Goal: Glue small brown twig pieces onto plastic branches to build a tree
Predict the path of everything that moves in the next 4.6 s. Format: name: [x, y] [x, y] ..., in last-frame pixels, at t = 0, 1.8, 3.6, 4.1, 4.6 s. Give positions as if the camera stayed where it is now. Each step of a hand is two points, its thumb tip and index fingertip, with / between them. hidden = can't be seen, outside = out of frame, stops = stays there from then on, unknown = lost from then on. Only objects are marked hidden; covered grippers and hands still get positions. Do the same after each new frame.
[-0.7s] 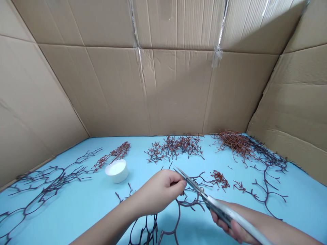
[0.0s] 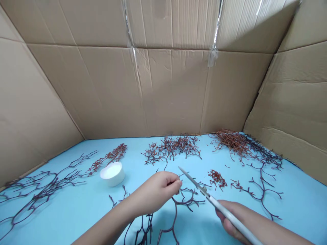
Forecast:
large metal scissors: [216, 203] [209, 208] hidden [205, 212] [205, 210]
dark forked plastic branch: [176, 206] [169, 206] [162, 202] [174, 205] [176, 206]
left hand: [179, 182]/[171, 196] [184, 176]/[180, 188] [164, 161]/[167, 168] [184, 181]/[190, 191] [183, 179]/[190, 188]
right hand: [219, 228]/[222, 227] [213, 208]/[202, 238] unknown

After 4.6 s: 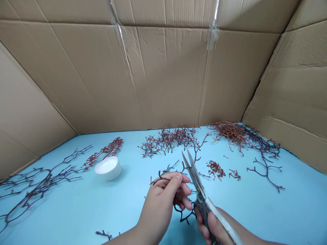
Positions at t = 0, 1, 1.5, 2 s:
large metal scissors: [204, 203] [205, 201] [202, 207] [199, 214]
dark forked plastic branch: [174, 201] [168, 199] [158, 200] [160, 203]
left hand: [181, 173]/[189, 182] [171, 163]/[177, 169] [137, 153]/[143, 159] [147, 158]/[153, 170]
right hand: [206, 213]/[197, 225] [208, 206]/[202, 230] unknown

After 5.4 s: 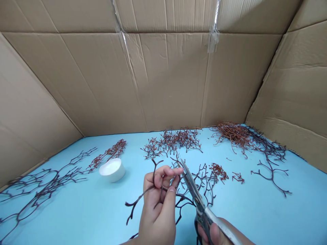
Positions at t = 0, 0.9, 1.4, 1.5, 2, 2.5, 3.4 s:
large metal scissors: hidden [219, 183] [214, 168] [219, 167] [218, 162] [207, 159] [203, 160]
dark forked plastic branch: [179, 195] [176, 196] [188, 194] [190, 178] [200, 188] [199, 195] [201, 198]
left hand: [176, 181]/[165, 180] [164, 169]/[154, 158] [156, 181]/[137, 158] [186, 230]/[189, 223] [140, 155]/[146, 165] [185, 170]/[180, 154] [204, 185]/[210, 192]

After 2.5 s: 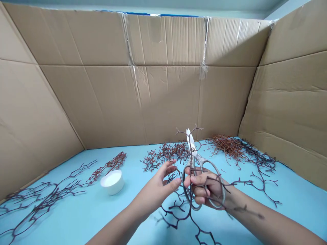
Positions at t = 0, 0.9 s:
left hand: [180, 176]/[177, 164] [195, 189]/[201, 196]
right hand: [190, 179]/[188, 174] [188, 187]/[189, 183]

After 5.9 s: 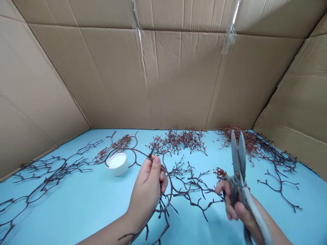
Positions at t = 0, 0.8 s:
large metal scissors: [241, 187] [217, 192]
right hand: [232, 200]/[222, 194] [209, 223]/[209, 210]

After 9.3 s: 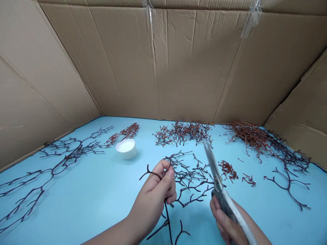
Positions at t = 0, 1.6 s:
dark forked plastic branch: [166, 203] [164, 188]
left hand: [175, 169]/[171, 174] [166, 161]/[170, 171]

